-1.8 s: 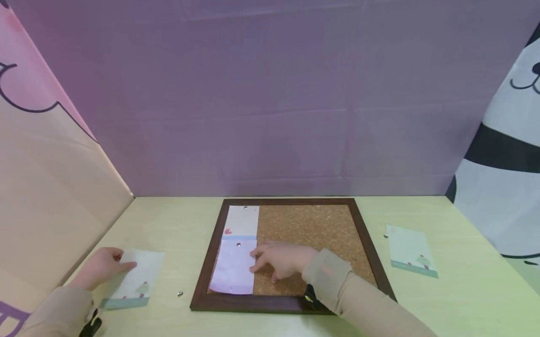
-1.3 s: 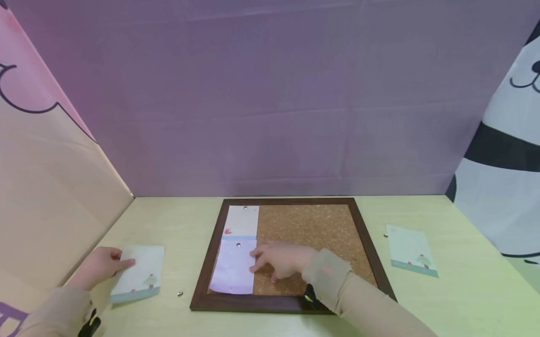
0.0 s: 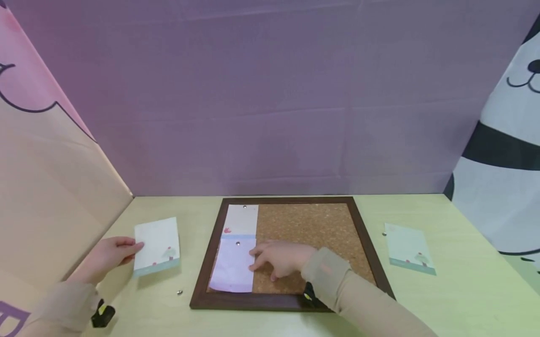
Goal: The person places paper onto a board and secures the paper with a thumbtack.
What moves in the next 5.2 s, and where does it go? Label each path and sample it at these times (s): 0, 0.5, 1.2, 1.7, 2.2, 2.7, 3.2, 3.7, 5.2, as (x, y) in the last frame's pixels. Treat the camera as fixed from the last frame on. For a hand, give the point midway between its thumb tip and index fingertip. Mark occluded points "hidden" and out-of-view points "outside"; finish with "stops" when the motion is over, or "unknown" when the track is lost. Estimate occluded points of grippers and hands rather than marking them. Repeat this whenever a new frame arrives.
pale green notepaper with tree print: (157, 246) (172, 241) (190, 236) (204, 233) (218, 226) (229, 220) (242, 213) (259, 212) (276, 219)
left hand: (143, 248) (159, 239) (176, 236) (189, 231) (204, 224) (215, 216) (228, 209) (245, 209) (264, 215)

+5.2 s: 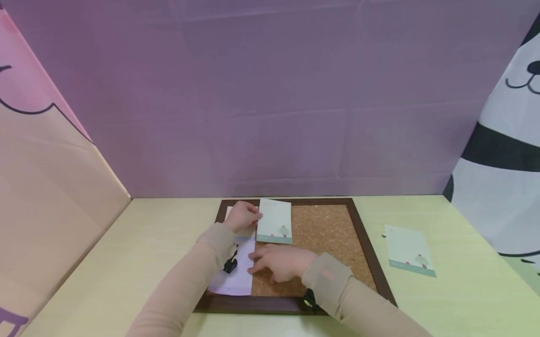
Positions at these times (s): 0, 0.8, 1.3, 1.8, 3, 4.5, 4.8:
right hand: (261, 277) (261, 277) (261, 277) (261, 277) (262, 278) (286, 255) (286, 255)

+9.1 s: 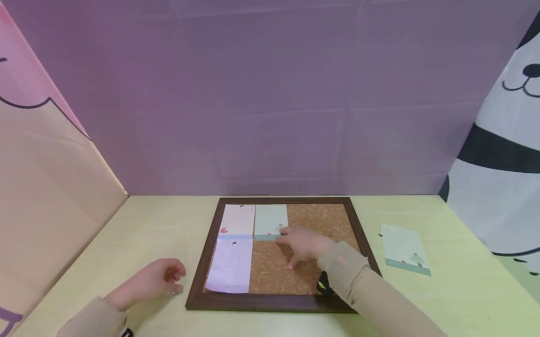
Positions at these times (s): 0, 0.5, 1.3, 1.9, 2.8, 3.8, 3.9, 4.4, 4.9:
silver thumbtack: (174, 293) (174, 293) (176, 289) (176, 291) hidden (204, 259) (204, 259) (211, 251) (224, 239)
left hand: (185, 285) (183, 286) (179, 292) (177, 293) (180, 290) (206, 260) (206, 258) (212, 251) (225, 241)

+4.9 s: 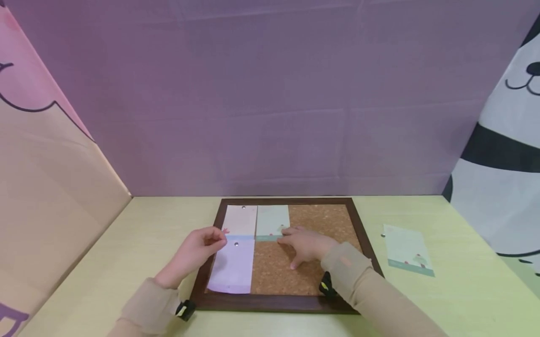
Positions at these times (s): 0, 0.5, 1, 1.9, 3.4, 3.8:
silver thumbtack: (226, 240) (235, 234) (242, 229) (257, 221) (271, 212) (270, 209)
left hand: (227, 242) (237, 234) (244, 229) (259, 221) (273, 212) (271, 211)

